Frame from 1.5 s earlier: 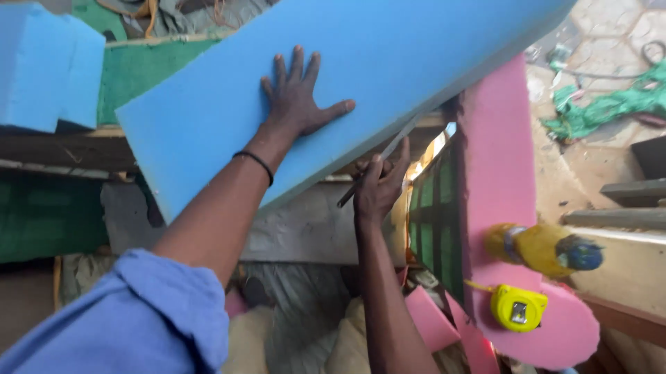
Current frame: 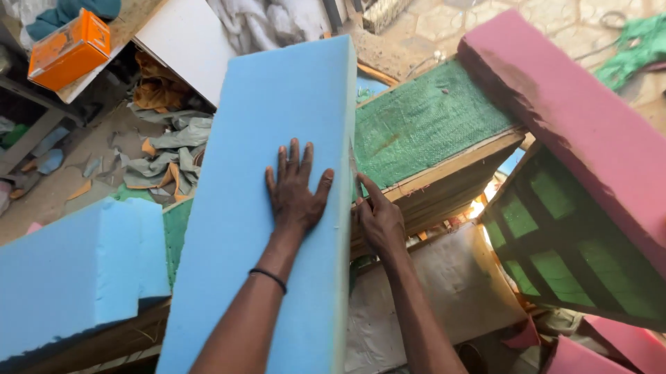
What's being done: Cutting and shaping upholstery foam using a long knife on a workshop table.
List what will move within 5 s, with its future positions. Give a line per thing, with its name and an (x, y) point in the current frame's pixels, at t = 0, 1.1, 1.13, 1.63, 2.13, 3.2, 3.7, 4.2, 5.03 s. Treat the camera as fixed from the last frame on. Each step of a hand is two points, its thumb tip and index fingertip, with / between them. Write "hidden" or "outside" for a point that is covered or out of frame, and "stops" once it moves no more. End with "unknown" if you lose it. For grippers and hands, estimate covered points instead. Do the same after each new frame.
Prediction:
long blue foam slab: (273, 213) (275, 223) (276, 222) (273, 225) (264, 247) (259, 249) (259, 247) (272, 219) (137, 290)
long knife with black handle: (356, 177) (352, 288) (351, 298) (346, 331) (345, 340) outside outside outside (283, 318)
left hand: (334, 169)/(310, 144) (330, 171)/(308, 143) (330, 171)/(308, 144) (331, 168)/(309, 143) (314, 231)/(280, 192) (305, 219)/(281, 188) (304, 214)/(280, 184) (298, 206)/(270, 172) (127, 316)/(57, 271)
right hand: (361, 196)/(360, 173) (354, 308)/(353, 276) (354, 322)/(353, 289) (348, 356)/(350, 319) (345, 355)/(350, 318) outside/(343, 369) outside outside (278, 366)/(293, 354)

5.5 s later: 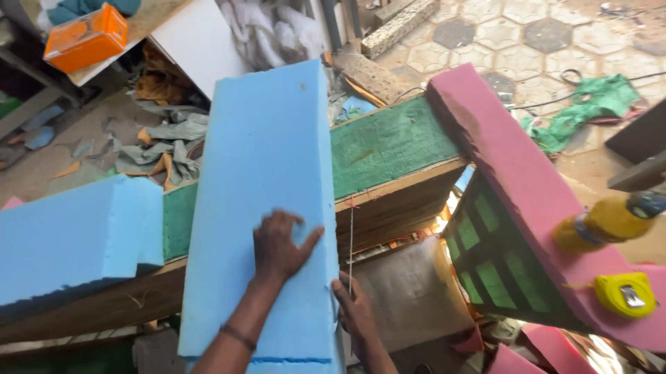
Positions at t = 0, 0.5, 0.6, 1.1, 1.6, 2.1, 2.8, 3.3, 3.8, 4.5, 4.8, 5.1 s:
long blue foam slab: (265, 213) (266, 192) (268, 189) (272, 180) (270, 184) (268, 191) (261, 202) (255, 210) (252, 200) (252, 201) (248, 205) (246, 221)
long knife with black handle: (351, 255) (373, 242) (384, 199) (352, 104) (351, 126) (343, 148) (329, 199) (323, 229) (313, 188) (316, 227) (324, 306) (322, 291)
left hand: (320, 230)/(303, 225) (315, 156)/(290, 138) (314, 158)/(289, 139) (318, 159)/(292, 138) (319, 158)/(293, 136) (316, 160)/(292, 135) (315, 160)/(291, 137) (316, 161)/(289, 138) (291, 219)/(271, 186) stops
right hand: (335, 281)/(337, 274) (369, 276)/(356, 282) (375, 222)/(364, 229) (353, 118)/(355, 105) (353, 142)/(352, 125) (343, 157)/(344, 136) (332, 219)/(334, 195) (323, 241)/(327, 219) (315, 202)/(311, 177) (320, 241)/(314, 216) (328, 326)/(327, 300) (322, 301)/(322, 275)

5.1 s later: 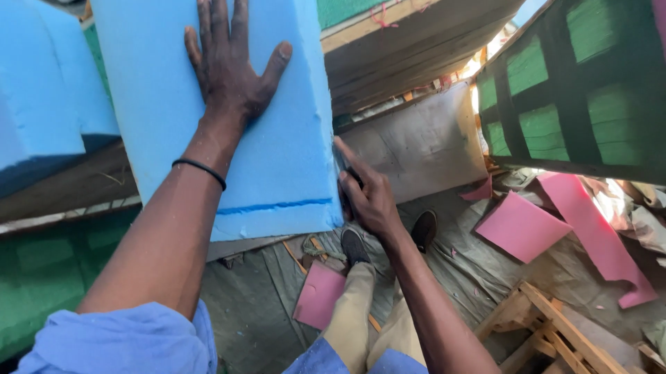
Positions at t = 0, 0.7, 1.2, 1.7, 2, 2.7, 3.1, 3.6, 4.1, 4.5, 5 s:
long blue foam slab: (213, 62) (214, 79) (220, 70) (217, 10) (183, 45) (203, 15) outside outside outside outside outside
long knife with black handle: (341, 161) (348, 237) (340, 277) (417, 151) (342, 111) (485, 227) (509, 82) (531, 81) outside (513, 75) (451, 130)
left hand: (286, 49)/outside (283, 47)/outside (290, 41)/outside (166, 59)/(106, 73) (145, 96)/(131, 120) unknown
right hand: (342, 174)/(340, 140) (348, 252)/(347, 221) (349, 322)/(345, 295) (397, 207)/(409, 195) (298, 181)/(344, 144) (477, 175)/(494, 166) (472, 63)/(490, 85) (516, 111)/(529, 86) (554, 14)/outside (505, 103)/(527, 62) (455, 144)/(473, 107)

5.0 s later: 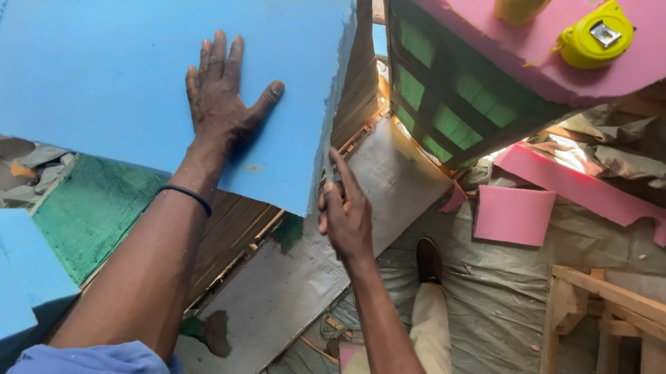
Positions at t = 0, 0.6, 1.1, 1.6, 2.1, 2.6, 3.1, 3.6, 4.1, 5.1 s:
long blue foam slab: (177, 83) (182, 93) (163, 95) (159, 82) outside hidden hidden outside outside outside
long knife with black handle: (327, 166) (291, 271) (437, 255) (391, 197) (414, 104) outside outside outside outside outside
left hand: (278, 88)/(240, 37) (278, 87)/(237, 37) (278, 193)/(199, 130) (190, 162)/(189, 114) outside unknown
right hand: (332, 176)/(337, 142) (295, 308)/(295, 272) (428, 290)/(448, 252) (404, 256)/(399, 253) (401, 222)/(416, 208) unknown

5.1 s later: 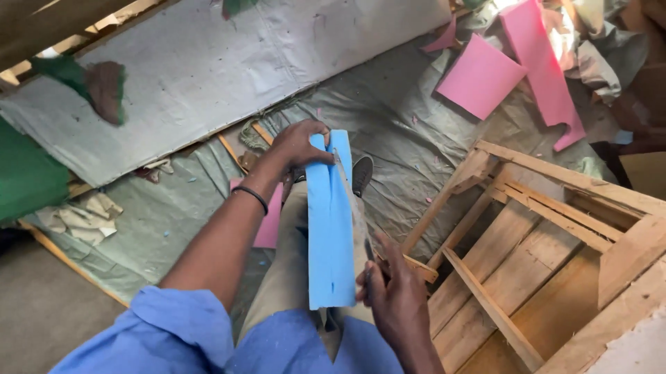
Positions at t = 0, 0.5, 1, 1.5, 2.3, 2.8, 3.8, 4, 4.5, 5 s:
long blue foam slab: (331, 223) (309, 194) (313, 212) (327, 238) (326, 238) (328, 221) (322, 160) (318, 134) (338, 101) (365, 79)
long knife with black handle: (354, 218) (315, 214) (316, 211) (350, 222) (321, 223) (321, 212) (325, 191) (325, 157) (350, 112) (381, 72)
left hand: (333, 160)/(325, 146) (275, 120)/(285, 112) (278, 138)/(291, 119) (312, 184)/(325, 161) (293, 179)/(318, 148) (299, 166)/(327, 135) (311, 119)/(315, 103) (325, 132)/(315, 97) (340, 82)/(353, 62) (354, 54)/(380, 38)
right hand: (370, 265)/(374, 233) (343, 290)/(341, 253) (358, 300)/(341, 253) (389, 316)/(374, 268) (342, 286)/(333, 239) (341, 275)/(329, 237) (332, 242)/(325, 204) (338, 203)/(329, 170) (366, 140)/(356, 118) (390, 104)/(380, 86)

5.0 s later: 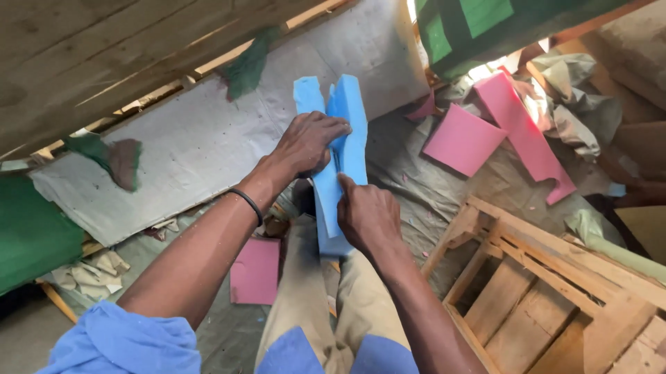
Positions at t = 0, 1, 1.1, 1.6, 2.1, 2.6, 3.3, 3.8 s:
long blue foam slab: (335, 166) (330, 149) (333, 144) (340, 130) (344, 122) (343, 118) (342, 118) (339, 123)
long knife with black handle: (339, 171) (337, 209) (342, 203) (338, 135) (351, 119) (350, 133) (356, 180) (347, 139)
left hand: (324, 146)/(346, 133) (323, 112)/(343, 107) (329, 117)/(338, 114) (336, 124)/(348, 109) (356, 119)/(363, 100) (347, 122)/(361, 100) (348, 106)/(343, 87) (336, 109)/(351, 89)
right hand: (346, 200)/(341, 180) (339, 243)/(338, 208) (344, 243)/(342, 207) (343, 170)/(340, 149) (358, 150)/(354, 118) (351, 168)/(352, 137) (359, 230)/(357, 195) (350, 175)/(347, 142)

